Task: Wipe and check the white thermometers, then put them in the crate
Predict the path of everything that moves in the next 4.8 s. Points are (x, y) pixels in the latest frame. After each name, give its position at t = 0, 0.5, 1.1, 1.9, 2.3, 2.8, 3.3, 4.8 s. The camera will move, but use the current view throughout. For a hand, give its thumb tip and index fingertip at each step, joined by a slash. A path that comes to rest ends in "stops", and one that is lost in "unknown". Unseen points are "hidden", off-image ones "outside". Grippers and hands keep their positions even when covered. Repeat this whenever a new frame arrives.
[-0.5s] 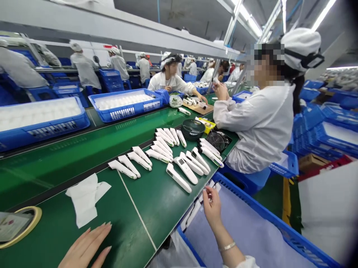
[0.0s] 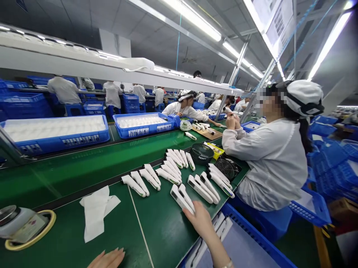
white thermometer: (181, 201) (101, 249) outside outside outside (93, 267) outside (93, 267)
white thermometer: (187, 199) (123, 238) (117, 253) (118, 253) (117, 254) (117, 250) (116, 253) (123, 244)
right hand: (185, 208)/(190, 209) (126, 255)/(126, 242) outside/(104, 254) (118, 263)/(108, 249) (119, 259)/(106, 252) outside/(112, 245) outside/(112, 248) (125, 244)/(117, 236)

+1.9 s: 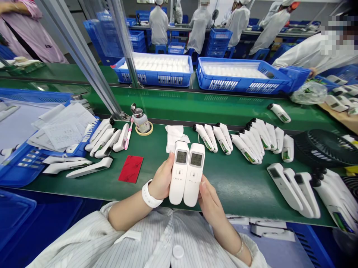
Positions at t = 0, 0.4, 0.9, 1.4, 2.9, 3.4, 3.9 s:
left hand: (173, 152)/(190, 158) (176, 153)/(189, 157) (187, 168)/(184, 154) (189, 170)/(188, 157) (177, 162)/(177, 152) (179, 163)/(180, 156) (181, 164)/(182, 156)
right hand: (199, 181)/(190, 168) (202, 180)/(189, 168) (191, 182)/(192, 167) (188, 184)/(191, 169) (202, 174)/(195, 165) (192, 179)/(191, 168) (190, 182)/(192, 166)

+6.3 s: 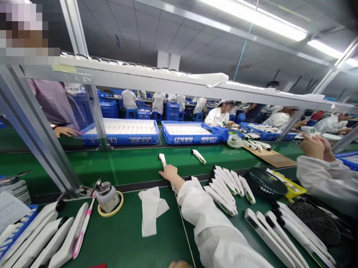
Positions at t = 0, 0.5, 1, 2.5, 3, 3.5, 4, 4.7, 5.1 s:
white thermometer: (163, 160) (192, 155) (173, 229) outside outside outside outside outside outside
white thermometer: (199, 156) (198, 154) (181, 224) outside outside outside outside outside outside
right hand: (161, 169)/(165, 167) (195, 162)/(196, 160) (194, 237)/(179, 243) (190, 266)/(179, 238) outside/(178, 247) outside/(174, 248) outside/(173, 251) (177, 267)/(170, 244) (144, 218)/(145, 204)

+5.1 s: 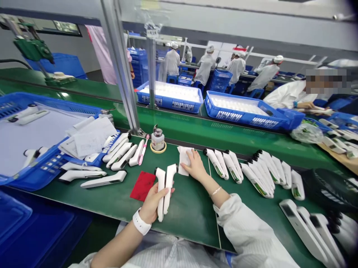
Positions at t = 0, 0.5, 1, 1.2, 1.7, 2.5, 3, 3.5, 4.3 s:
white tissue: (185, 159) (159, 137) (158, 136) (164, 140) (164, 156) (163, 176) (164, 175) (165, 174) (170, 175)
right hand: (183, 163)/(184, 155) (159, 130)/(156, 131) (159, 130)/(158, 130) (160, 131)/(157, 133) (167, 149)/(164, 150) (169, 178)/(165, 179) (170, 178)/(167, 180) (170, 177)/(167, 180) (173, 174)/(171, 174)

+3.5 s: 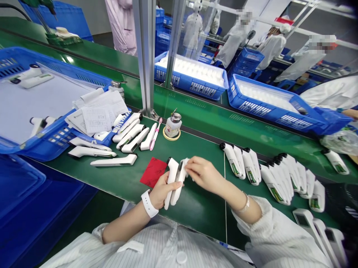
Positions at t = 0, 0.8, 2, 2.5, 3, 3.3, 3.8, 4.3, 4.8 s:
white tissue: (187, 170) (193, 173) (190, 173) (188, 173) (186, 180) (207, 167) (189, 172) (187, 165) (187, 164)
right hand: (187, 171)/(183, 173) (191, 168)/(188, 168) (187, 168)/(188, 171) (187, 169)/(188, 171) (185, 172)/(187, 175) (205, 156)/(209, 154) (186, 170)/(187, 167) (191, 170)/(184, 168) (192, 169)/(183, 166)

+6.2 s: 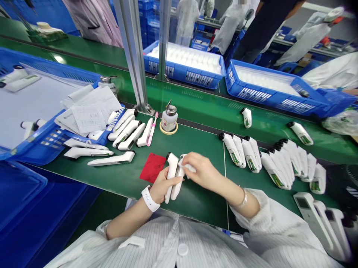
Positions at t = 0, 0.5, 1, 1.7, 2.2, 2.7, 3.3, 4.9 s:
white tissue: (189, 167) (190, 151) (177, 105) (180, 116) (185, 162) (187, 161) (186, 159) (197, 158)
white thermometer: (247, 117) (247, 117) (247, 117) (247, 117) (247, 117) (247, 117) (247, 117) (252, 111)
white thermometer: (300, 132) (300, 132) (300, 132) (300, 132) (300, 132) (300, 132) (300, 132) (262, 116)
right hand: (184, 165)/(183, 165) (188, 152)/(187, 152) (175, 105)/(174, 103) (177, 115)/(181, 111) (183, 161)/(187, 164) (185, 161)/(188, 164) (184, 163)/(188, 166) (254, 123)/(255, 125)

